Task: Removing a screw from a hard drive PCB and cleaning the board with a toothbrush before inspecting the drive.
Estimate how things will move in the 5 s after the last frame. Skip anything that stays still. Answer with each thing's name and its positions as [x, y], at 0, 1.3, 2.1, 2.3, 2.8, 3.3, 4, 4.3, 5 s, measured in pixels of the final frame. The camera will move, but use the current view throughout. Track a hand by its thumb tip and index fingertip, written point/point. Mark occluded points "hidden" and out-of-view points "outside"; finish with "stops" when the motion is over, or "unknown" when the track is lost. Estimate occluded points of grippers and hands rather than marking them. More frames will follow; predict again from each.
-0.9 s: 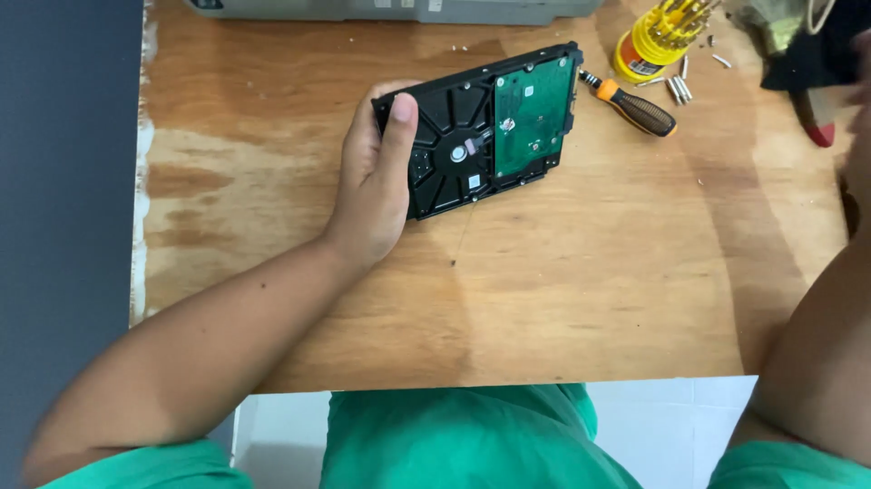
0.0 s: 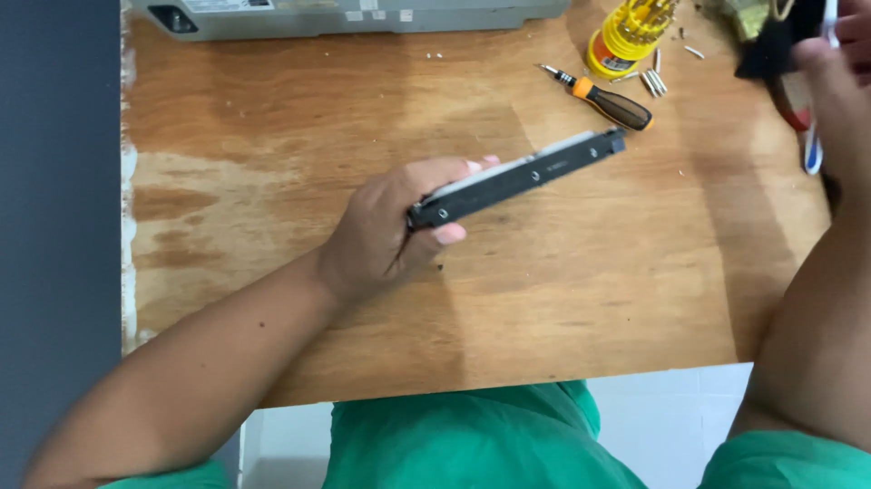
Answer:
Seagate hard drive: [514, 178] [548, 260] [543, 125] [545, 123] [535, 127] [485, 176] [490, 180] [488, 179] [490, 188]
white and blue toothbrush: [819, 95] hidden [808, 126] [808, 126] [808, 126] hidden hidden hidden hidden
left hand: [459, 231]/[469, 173] [494, 362]/[513, 291] [459, 170]/[422, 85] [456, 165]/[419, 71] [443, 154]/[414, 77] [421, 120]/[422, 85] [427, 117]/[442, 108] [427, 117]/[441, 109] [441, 132]/[445, 119]
right hand: [806, 50]/[813, 32] [636, 143]/[549, 153] [629, 137]/[644, 58] [627, 148]/[641, 60] [616, 155]/[618, 86] [562, 216]/[539, 166] [551, 278]/[541, 146] [546, 261]/[545, 153] [553, 268]/[541, 167]

